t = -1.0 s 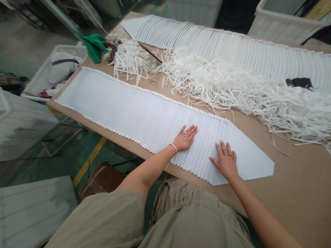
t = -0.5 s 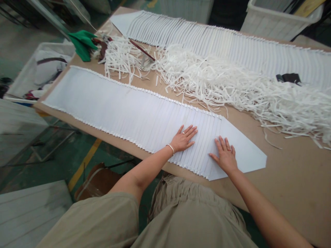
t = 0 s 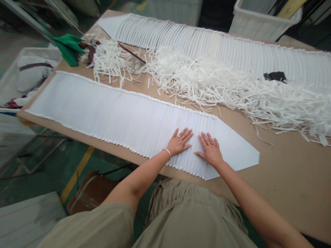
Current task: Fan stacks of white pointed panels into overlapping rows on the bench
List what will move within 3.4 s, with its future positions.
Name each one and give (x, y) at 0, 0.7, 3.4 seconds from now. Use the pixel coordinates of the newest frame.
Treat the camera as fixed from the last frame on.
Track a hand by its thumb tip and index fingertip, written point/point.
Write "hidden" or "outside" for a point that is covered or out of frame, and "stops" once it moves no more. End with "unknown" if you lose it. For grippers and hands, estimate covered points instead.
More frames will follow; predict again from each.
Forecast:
left hand: (190, 146)/(192, 134) (200, 153)/(204, 142) outside
right hand: (199, 151)/(201, 136) (208, 151)/(210, 137) unknown

